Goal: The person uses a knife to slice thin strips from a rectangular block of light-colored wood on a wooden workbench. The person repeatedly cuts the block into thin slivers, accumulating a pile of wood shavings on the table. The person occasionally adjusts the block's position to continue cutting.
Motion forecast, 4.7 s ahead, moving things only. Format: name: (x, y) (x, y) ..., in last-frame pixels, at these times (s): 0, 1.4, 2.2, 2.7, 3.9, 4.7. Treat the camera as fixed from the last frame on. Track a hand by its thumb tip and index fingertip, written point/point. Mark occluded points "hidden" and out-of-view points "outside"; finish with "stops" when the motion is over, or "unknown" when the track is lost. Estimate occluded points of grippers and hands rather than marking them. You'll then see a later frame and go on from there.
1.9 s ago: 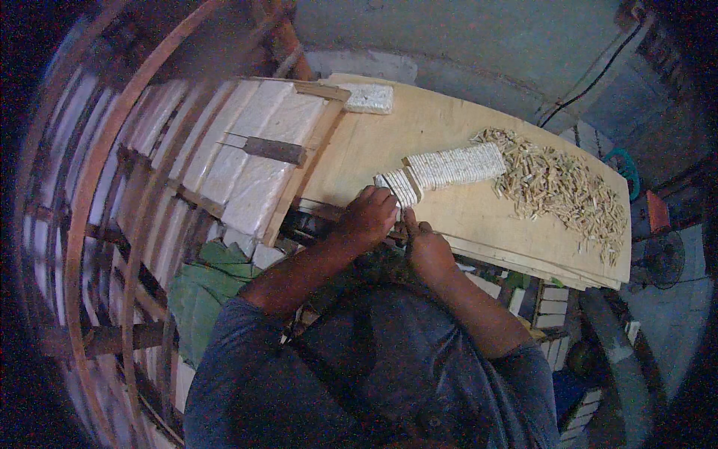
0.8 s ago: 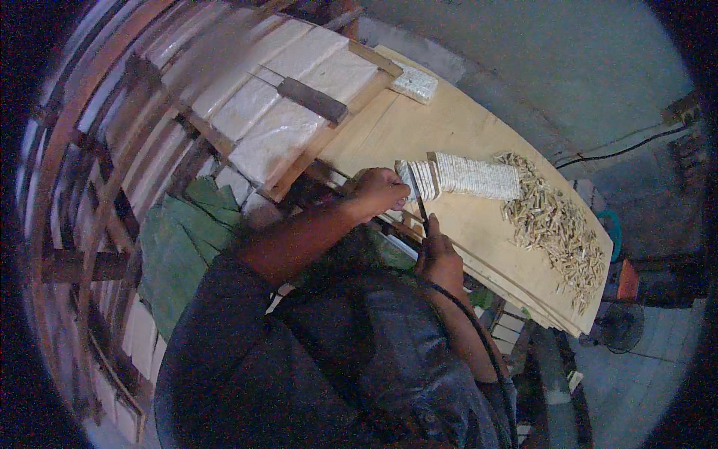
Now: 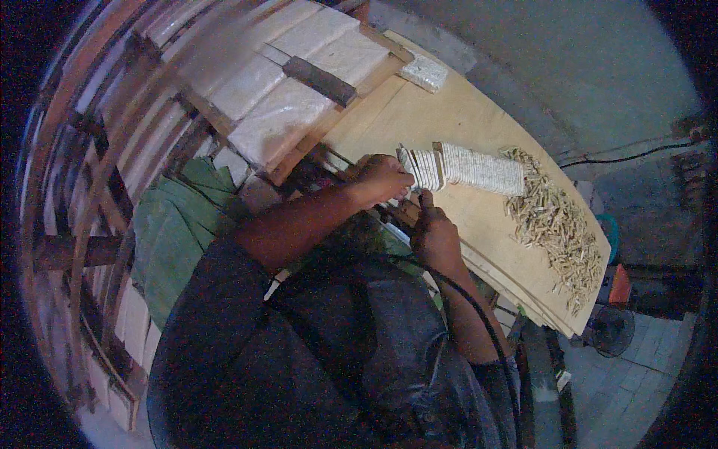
knife with yellow and black handle: (418, 182) (522, 166) (511, 164) (446, 107) (517, 231) (517, 231)
sliced white block: (466, 169) (465, 164) (444, 153) (395, 105) (485, 118) (485, 118)
whole rectangular white block: hidden hidden hidden hidden (520, 359) (496, 326)
left hand: (412, 178)/(405, 183) (432, 187)/(425, 139) (420, 165)/(407, 122) (370, 118)/(353, 91) (490, 280)/(532, 263) (449, 295)/(479, 272)
right hand: (420, 221)/(426, 192) (506, 192)/(517, 187) (494, 182)/(496, 182) (430, 130)/(438, 124) (411, 362)/(414, 362) (450, 319)/(446, 322)

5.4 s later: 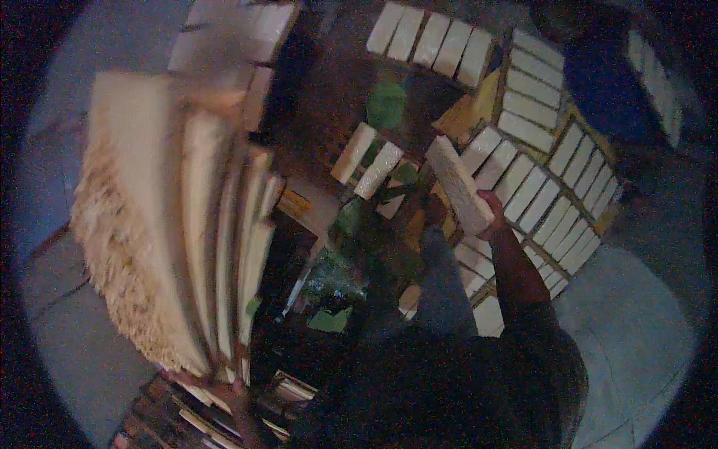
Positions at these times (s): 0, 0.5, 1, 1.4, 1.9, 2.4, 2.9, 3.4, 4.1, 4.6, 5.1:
knife with yellow and black handle: (232, 439) (232, 439) (195, 404) (182, 356) (198, 426) (212, 428) (182, 438) (197, 439) (213, 394) hidden hidden
whole rectangular white block: (459, 185) (343, 428) (218, 403) (219, 396) (240, 410) (227, 406) (214, 379) (202, 379) (195, 386) (238, 404) (242, 409)
left hand: (289, 331)/(237, 342) (262, 416)/(210, 401) (228, 427)/(219, 407) (237, 396)/(225, 390) (239, 405)/(235, 389) (227, 414)/(220, 399) (205, 409)/(200, 384) (201, 427)/(196, 404) (193, 425)/(187, 402) (231, 421)/(228, 404) (222, 430)/(230, 409)
right hand: (483, 190)/(463, 194) (363, 421)/(342, 350) (229, 397)/(216, 374) (209, 344)/(196, 333) (223, 413)/(201, 408) (249, 412)/(219, 406) (211, 429)/(187, 425) (225, 429)/(196, 427) (252, 381)/(223, 380) (206, 423)/(209, 415) (208, 435)/(212, 433)

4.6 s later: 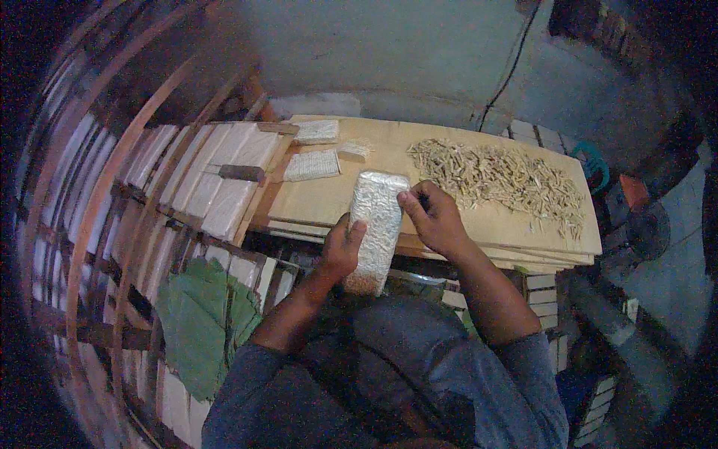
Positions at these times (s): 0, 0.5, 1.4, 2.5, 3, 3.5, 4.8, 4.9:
knife with yellow and black handle: hidden hidden (401, 179) (401, 179) (415, 190) (428, 205) (412, 199) (415, 213)
whole rectangular white block: (374, 231) (391, 241) (388, 252) (396, 204) (370, 203) (363, 201) stops
left hand: (356, 221)/(362, 216) (375, 212)/(397, 227) (383, 225)/(387, 202) (344, 264)/(320, 243) (360, 227)/(354, 184) (379, 224)/(383, 183) (392, 216)/(402, 199) (392, 215)/(402, 198)
right hand: (406, 197)/(412, 203) (445, 210)/(446, 215) (423, 230)/(425, 216) (448, 198)/(436, 197) (431, 210)/(436, 203) (439, 237)/(446, 214) (406, 242)/(414, 212) (412, 257)/(420, 227)

